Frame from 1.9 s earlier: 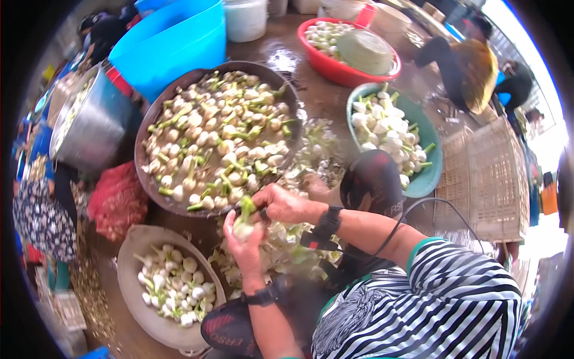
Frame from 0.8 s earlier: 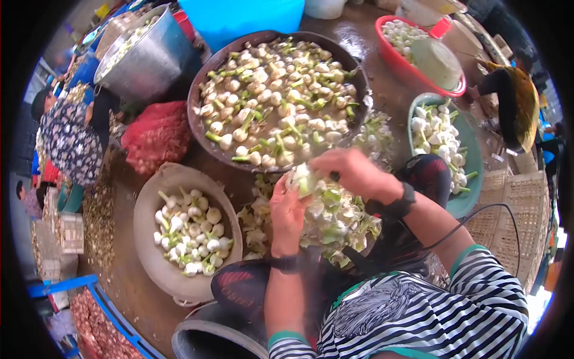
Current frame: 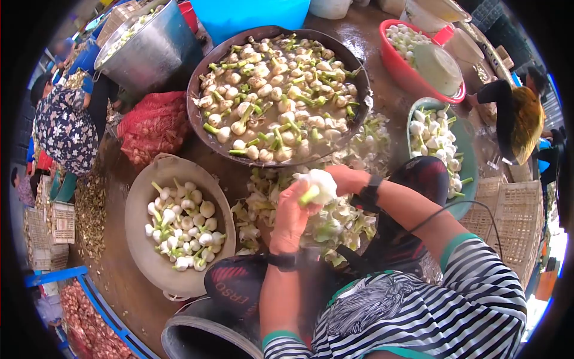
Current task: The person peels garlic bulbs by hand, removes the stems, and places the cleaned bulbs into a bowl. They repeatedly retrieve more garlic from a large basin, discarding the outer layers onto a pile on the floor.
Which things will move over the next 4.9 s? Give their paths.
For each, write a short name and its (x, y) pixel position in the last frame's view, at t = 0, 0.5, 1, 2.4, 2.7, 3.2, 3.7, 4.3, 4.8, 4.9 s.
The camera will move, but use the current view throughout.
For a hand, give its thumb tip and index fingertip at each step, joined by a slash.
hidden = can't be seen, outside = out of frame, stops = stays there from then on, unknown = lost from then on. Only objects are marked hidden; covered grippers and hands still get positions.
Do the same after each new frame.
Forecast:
small paring knife: hidden hidden hidden (298, 166) (307, 167) (302, 175) (296, 183) (299, 166) stops
garlic bulb with short green stem: (319, 187) (339, 138) hidden hidden hidden hidden hidden hidden hidden hidden
garlic bulb with green stem: hidden hidden hidden (279, 179) (279, 174) (287, 160) (272, 174) (281, 163) (278, 174) (274, 175)
left hand: (303, 182)/(314, 179) (303, 183)/(306, 191) (306, 189)/(302, 171) (294, 179)/(281, 166) (262, 169)/(278, 167) (259, 173)/(274, 163) (257, 172)/(271, 161) (273, 170)/(273, 153) (259, 174)/(277, 162) (257, 172)/(276, 162)
right hand: (326, 191)/(323, 185) (352, 129)/(336, 127) (379, 107)/(375, 100) (294, 166)/(288, 156) (300, 164)/(293, 157) (330, 142)/(314, 144) (311, 176)/(301, 171) (297, 160)/(292, 159) (313, 143)/(305, 142) (315, 145)/(306, 149)

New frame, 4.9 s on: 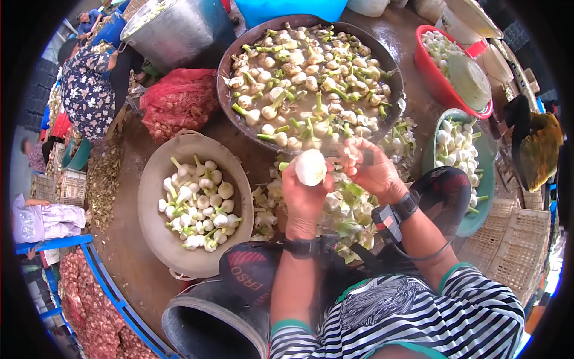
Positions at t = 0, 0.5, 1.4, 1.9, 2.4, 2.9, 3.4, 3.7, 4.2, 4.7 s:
small paring knife: (335, 159) (328, 173) hidden hidden hidden hidden hidden hidden hidden hidden
garlic bulb with green stem: (310, 167) (312, 162) (297, 178) (249, 184) hidden hidden hidden hidden hidden hidden
garlic bulb with long green stem: hidden hidden hidden hidden hidden (295, 164) (305, 168) (314, 172) (311, 162) (305, 163)
left hand: (293, 161)/(314, 154) (314, 164)/(310, 154) (278, 172)/(293, 151) (227, 191)/(241, 171) (298, 160)/(293, 156) (309, 163)/(284, 152) (318, 170)/(290, 154) (301, 174)/(321, 168) (308, 175)/(304, 154) (302, 173)/(297, 147)
right hand: (355, 143)/(346, 145) (334, 171)/(327, 163) (331, 175)/(326, 170) (314, 191)/(315, 194) (315, 102)/(316, 101) (296, 146)/(292, 147) (320, 157)/(311, 153) (335, 159)/(323, 158) (339, 148)/(333, 144) (327, 172)/(316, 155)

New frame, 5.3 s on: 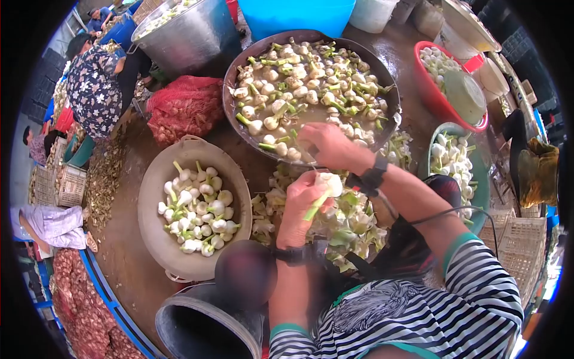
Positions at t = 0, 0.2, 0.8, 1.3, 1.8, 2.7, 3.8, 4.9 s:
small paring knife: (307, 156) (303, 166) (341, 177) (320, 163) hidden hidden hidden hidden
garlic bulb with long green stem: (329, 185) (319, 176) (325, 169) (331, 156) (317, 149) hidden hidden hidden
left hand: (320, 187)/(328, 172) (306, 174)/(316, 169) (299, 168)/(304, 170) (304, 173)/(305, 169) (316, 178)/(319, 181) (347, 157)/(345, 161) (384, 123)/(376, 125) (376, 122)/(382, 122)
right hand: (314, 150)/(311, 141) (335, 186)/(324, 181) (338, 167)/(325, 157) (345, 152)/(332, 142) (328, 148)/(321, 136) (357, 103)/(357, 100) (397, 120)/(390, 102) (412, 126)/(410, 118)

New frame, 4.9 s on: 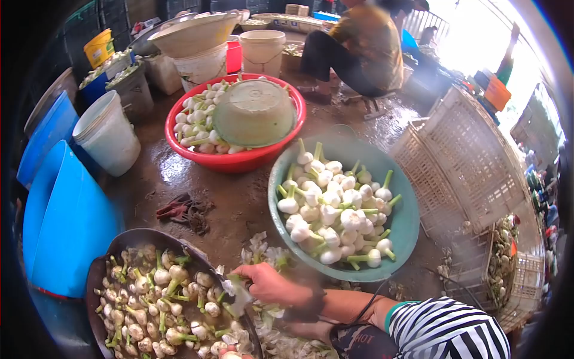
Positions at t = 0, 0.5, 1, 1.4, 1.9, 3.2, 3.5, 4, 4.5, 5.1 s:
large garlic bulb with pale green stem: (231, 355) (223, 341) (227, 342) (223, 332) hidden (211, 343) (213, 339) (239, 338) (279, 248) hidden
left hand: outside/(226, 352) (230, 350)/(212, 336) (236, 351)/(215, 334) (208, 346)/(210, 323) (232, 340)/(238, 319) (201, 353)/(189, 333) (206, 346)/(198, 336) (219, 347)/(209, 321) (247, 267)/(253, 247) (185, 288)/(178, 285)
right hand: (246, 286)/(235, 279) (240, 334)/(225, 328) (254, 336)/(236, 329) (227, 320)/(218, 317) (259, 323)/(251, 315) (263, 267)/(259, 264) (243, 334)/(225, 329) (261, 289)/(258, 285) (265, 313)/(256, 303) (259, 303)/(252, 295)

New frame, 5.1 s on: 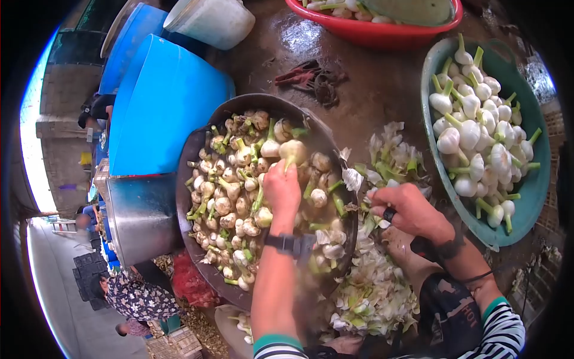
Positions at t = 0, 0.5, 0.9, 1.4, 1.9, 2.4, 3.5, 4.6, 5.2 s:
large garlic bulb with thick green stem: (292, 152) (350, 227) (351, 224) (347, 236) (344, 230) (328, 228) (324, 229) (327, 231) (480, 208)
left hand: (293, 167)/(286, 162) (368, 253)/(338, 207) (377, 229)/(340, 208) (338, 244)/(355, 220) (332, 226)/(345, 215) (303, 219)/(319, 208) (318, 234)/(328, 206) (308, 225)/(325, 214) (268, 159)/(257, 149)
right hand: (376, 213)/(372, 201) (359, 216)/(338, 207) (361, 214)/(355, 200) (368, 223)/(359, 200) (364, 246)/(348, 233) (376, 215)/(370, 193) (358, 226)/(351, 215) (385, 192)/(380, 197) (396, 205)/(386, 198)

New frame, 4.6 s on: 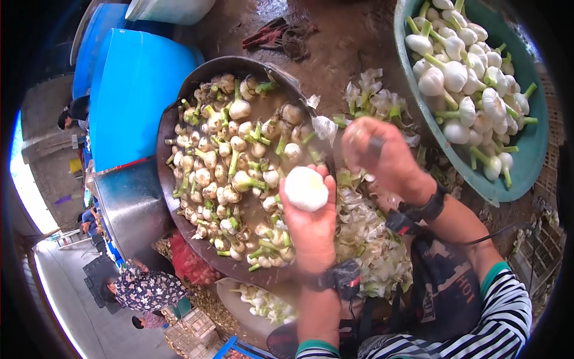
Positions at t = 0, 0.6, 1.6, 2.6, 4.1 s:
large garlic bulb with thick green stem: (306, 188) (476, 156) stops
round garlic bulb with green stem: (239, 109) (239, 109) (296, 189) (308, 199) (507, 137)
left hand: (278, 182)/(295, 168) (233, 120)/(223, 112) (318, 193)/(284, 168) (310, 224)/(312, 173) (270, 123)/(266, 114)
right hand: (357, 136)/(352, 142) (375, 151)/(362, 144) (301, 168)/(294, 157) (350, 134)/(340, 129) (374, 141)/(370, 133)

